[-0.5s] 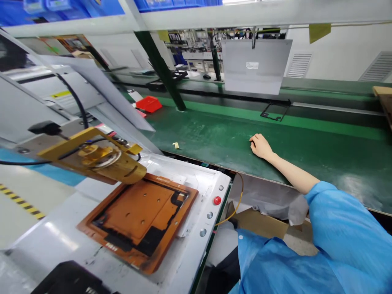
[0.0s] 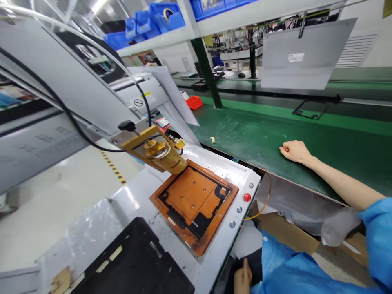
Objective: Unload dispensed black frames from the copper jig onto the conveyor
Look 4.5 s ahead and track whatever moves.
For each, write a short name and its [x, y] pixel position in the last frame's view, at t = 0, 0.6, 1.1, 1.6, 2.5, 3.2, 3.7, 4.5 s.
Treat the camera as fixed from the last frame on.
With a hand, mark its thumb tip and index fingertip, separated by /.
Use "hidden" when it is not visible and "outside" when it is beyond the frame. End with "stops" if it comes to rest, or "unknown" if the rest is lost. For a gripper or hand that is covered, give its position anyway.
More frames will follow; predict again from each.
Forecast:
left hand: [245, 258]/[247, 281] [237, 261]/[235, 274] [233, 252]/[233, 270] [232, 252]/[234, 270] unknown
right hand: [281, 149]/[287, 153] [239, 150]/[244, 153] stops

